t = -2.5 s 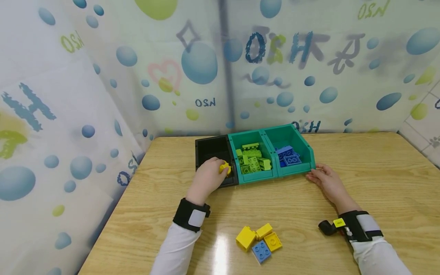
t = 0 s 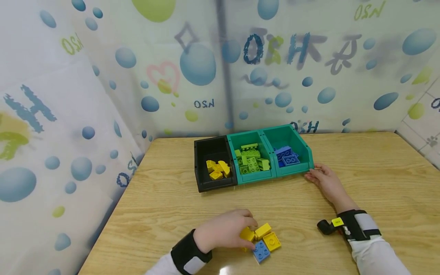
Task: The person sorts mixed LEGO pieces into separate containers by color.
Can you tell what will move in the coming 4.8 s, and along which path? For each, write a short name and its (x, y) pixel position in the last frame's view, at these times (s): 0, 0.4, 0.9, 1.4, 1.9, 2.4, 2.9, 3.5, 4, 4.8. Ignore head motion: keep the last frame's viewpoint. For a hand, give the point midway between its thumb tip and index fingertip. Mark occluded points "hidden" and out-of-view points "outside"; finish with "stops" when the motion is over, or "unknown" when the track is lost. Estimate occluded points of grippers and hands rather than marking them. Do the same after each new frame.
tall yellow LEGO brick: (247, 236) (248, 234) (244, 231) (239, 211) (229, 185) (221, 176) (221, 164) (222, 155) (222, 157) (217, 156)
left hand: (253, 239) (251, 238) (244, 235) (236, 211) (226, 185) (218, 176) (217, 164) (217, 154) (217, 156) (224, 154)

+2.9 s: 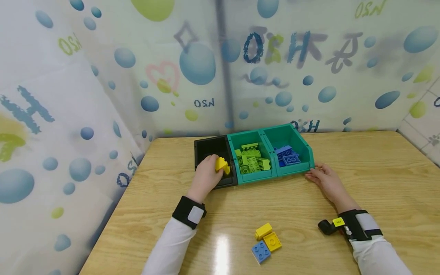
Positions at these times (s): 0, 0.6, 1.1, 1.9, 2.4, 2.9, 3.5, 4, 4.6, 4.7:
tall yellow LEGO brick: (221, 164) (222, 154) (222, 157) (218, 155) (214, 154) stops
left hand: (218, 164) (218, 154) (218, 156) (224, 153) (239, 163) (248, 176) (259, 197) (270, 223) (265, 229) (263, 228)

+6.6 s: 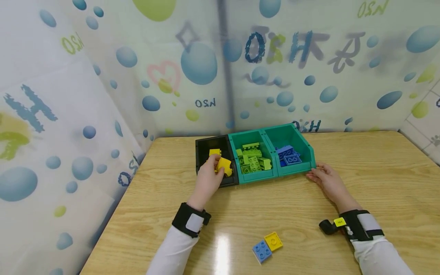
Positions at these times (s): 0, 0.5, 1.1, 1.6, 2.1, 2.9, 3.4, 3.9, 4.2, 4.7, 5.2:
left hand: (219, 163) (215, 164) (216, 163) (217, 161) (218, 161) (239, 161) (263, 190) (271, 222) (278, 246) (272, 259) (273, 264)

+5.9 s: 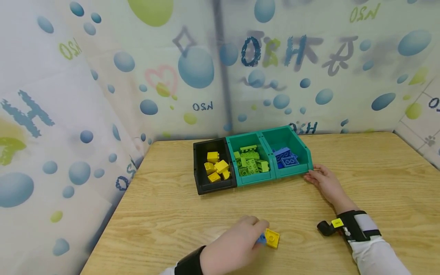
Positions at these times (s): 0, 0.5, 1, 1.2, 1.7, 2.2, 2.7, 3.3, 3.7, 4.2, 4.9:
blue square LEGO plate: (261, 239) (257, 214) (253, 202) (255, 193) (267, 163) (280, 159) hidden hidden hidden (281, 161) (281, 161)
left hand: (262, 239) (258, 217) (254, 202) (257, 193) (268, 164) (281, 160) (286, 163) (281, 163) (285, 162) (290, 178) (287, 215)

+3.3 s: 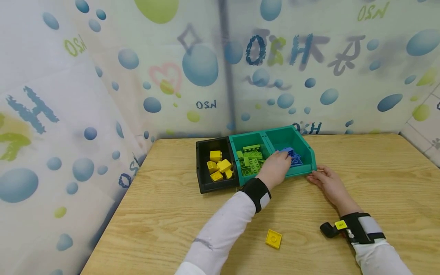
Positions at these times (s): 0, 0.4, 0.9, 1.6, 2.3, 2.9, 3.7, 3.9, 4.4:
yellow square LEGO plate: (274, 239) (274, 239) (274, 239) (274, 239) (275, 239) (277, 239) (279, 223) (274, 210) (251, 180)
left hand: (285, 163) (288, 163) (293, 179) (289, 215) (287, 241) (281, 242) (276, 222) (273, 211) (250, 179)

